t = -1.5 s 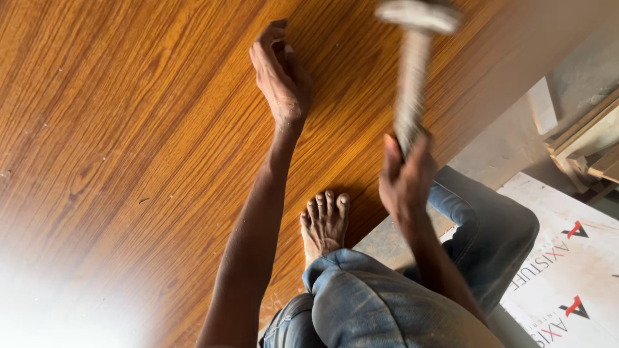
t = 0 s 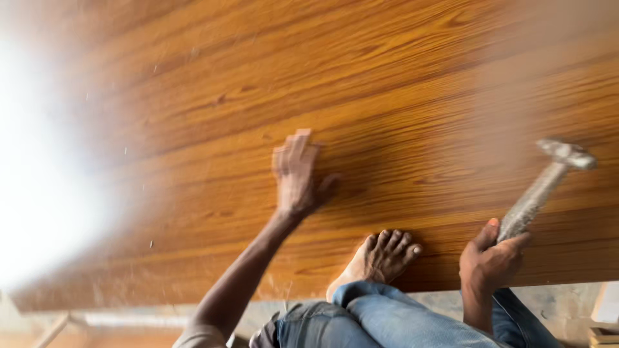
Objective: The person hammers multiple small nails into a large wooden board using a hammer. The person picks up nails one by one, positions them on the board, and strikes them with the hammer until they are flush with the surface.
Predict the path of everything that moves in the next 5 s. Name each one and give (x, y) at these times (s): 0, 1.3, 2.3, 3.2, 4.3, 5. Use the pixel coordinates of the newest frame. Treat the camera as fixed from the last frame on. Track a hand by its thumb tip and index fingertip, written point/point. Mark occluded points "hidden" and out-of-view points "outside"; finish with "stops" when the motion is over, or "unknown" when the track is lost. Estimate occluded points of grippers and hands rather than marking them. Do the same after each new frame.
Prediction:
ball-peen hammer: (537, 193) (516, 320) (483, 262) (485, 259) (500, 232) (496, 220)
left hand: (337, 176)/(315, 142) (432, 184)/(437, 173) (482, 156)/(480, 154) (493, 158)/(500, 154) (495, 168)/(496, 165) (443, 177)/(447, 155)
right hand: (490, 222)/(515, 234) (477, 320)/(467, 318) (456, 284)/(464, 289) (457, 281)/(463, 287) (469, 263)/(483, 268) (468, 257)/(478, 262)

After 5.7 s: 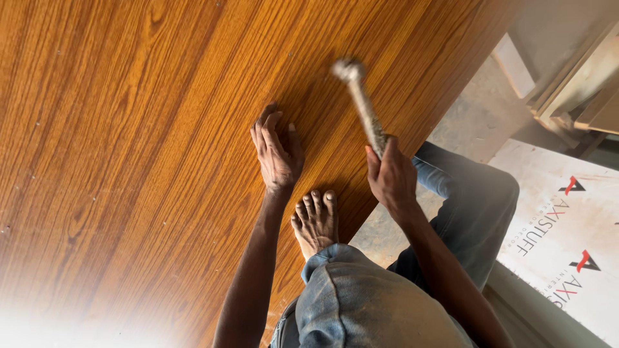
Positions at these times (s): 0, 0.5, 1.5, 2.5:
ball-peen hammer: (365, 111) (372, 112) hidden (381, 20)
left hand: (289, 125)/(279, 113) (270, 222)/(242, 208) (184, 276)/(145, 300) (306, 63)/(267, 20)
right hand: (369, 152)/(385, 145) (374, 150)/(391, 143) (398, 84)/(425, 75) (406, 65)/(417, 54)

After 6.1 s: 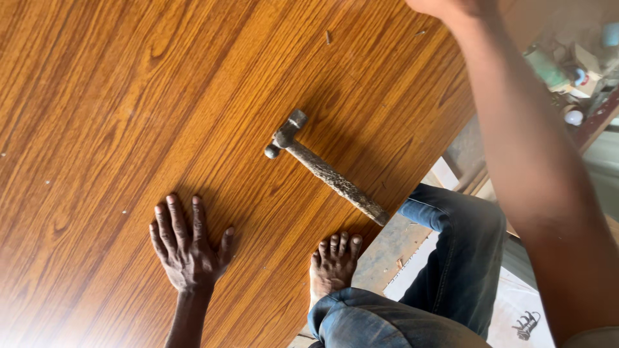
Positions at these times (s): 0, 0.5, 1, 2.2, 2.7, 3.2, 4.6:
ball-peen hammer: (327, 174) (327, 174) (327, 174) (327, 174) (329, 165) (370, 185) (372, 217)
left hand: (230, 227)/(195, 197) (233, 226)/(200, 197) (238, 220)/(201, 191) (235, 213)/(197, 181) (239, 205)/(198, 178) (178, 152)/(139, 131) (315, 59)/(315, 50)

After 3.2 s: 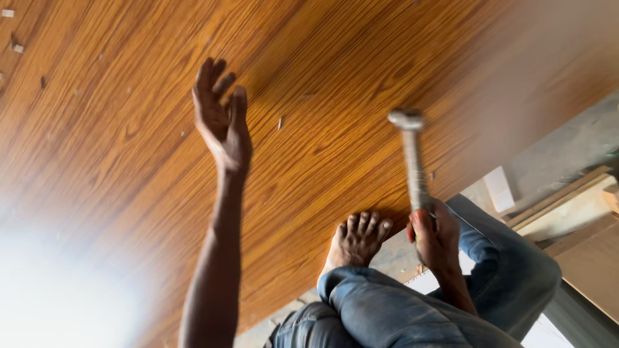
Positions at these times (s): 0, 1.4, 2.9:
ball-peen hammer: (416, 176) (408, 211) (473, 120)
left hand: (241, 93)/(212, 66) (395, 29)/(398, 19) (367, 6)/outside
right hand: (411, 210)/(414, 204) (393, 243)/(393, 242) (432, 136)/(438, 135)

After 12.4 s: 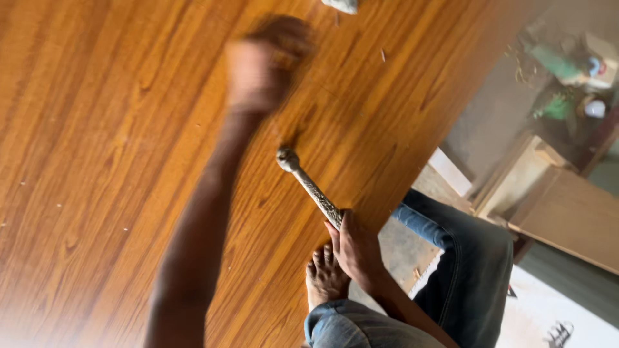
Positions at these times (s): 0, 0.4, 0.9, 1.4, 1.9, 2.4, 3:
ball-peen hammer: (314, 191) (320, 198) (301, 191) (299, 175) (552, 226) (570, 148) (590, 56)
left hand: (284, 57)/(304, 47) (385, 36)/(386, 31) (73, 283)/(73, 277) (199, 319)/(189, 318) (212, 298)/(202, 295) (214, 293)/(202, 291) (200, 223)/(196, 224)
right hand: (320, 211)/(337, 205) (318, 208)/(334, 203) (318, 214)/(329, 204) (318, 201)/(336, 199) (514, 264)/(520, 263) (527, 204)/(519, 202) (565, 108)/(537, 116)

